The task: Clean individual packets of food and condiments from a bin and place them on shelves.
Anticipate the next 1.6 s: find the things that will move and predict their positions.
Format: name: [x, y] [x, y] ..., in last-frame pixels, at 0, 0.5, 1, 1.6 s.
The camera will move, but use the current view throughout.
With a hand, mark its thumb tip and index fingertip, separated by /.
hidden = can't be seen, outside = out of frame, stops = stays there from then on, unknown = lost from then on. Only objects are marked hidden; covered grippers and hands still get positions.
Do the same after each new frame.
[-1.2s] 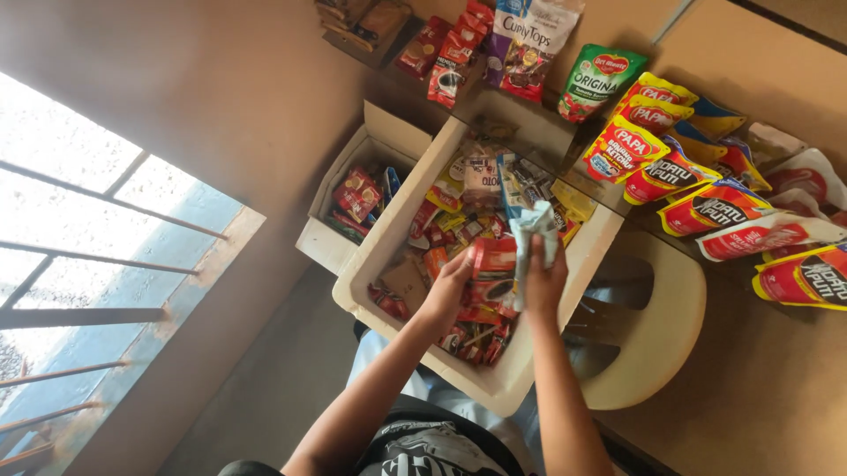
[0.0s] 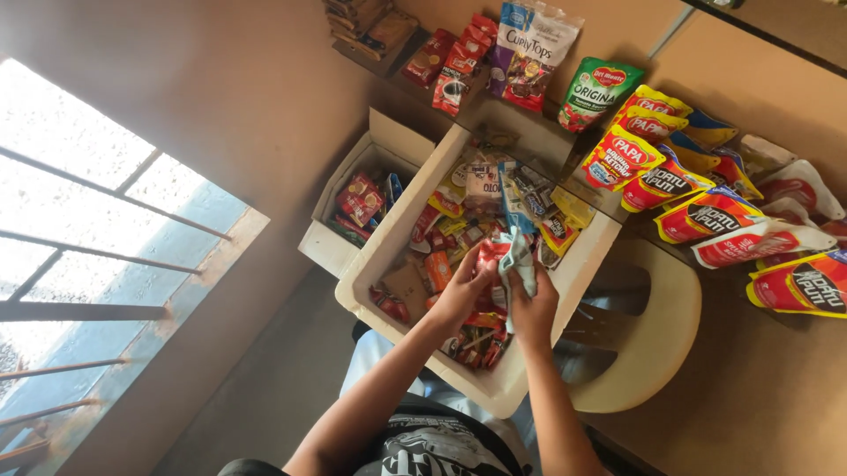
red coffee sachet pack: [492, 260] [492, 264] [491, 282] [502, 258]
left hand: [489, 260]/[489, 242] [505, 275]/[496, 255] [485, 270]/[487, 256] [487, 259]/[492, 237]
right hand: [511, 268]/[517, 257] [552, 272]/[536, 252] [525, 274]/[530, 260] [513, 281]/[514, 269]

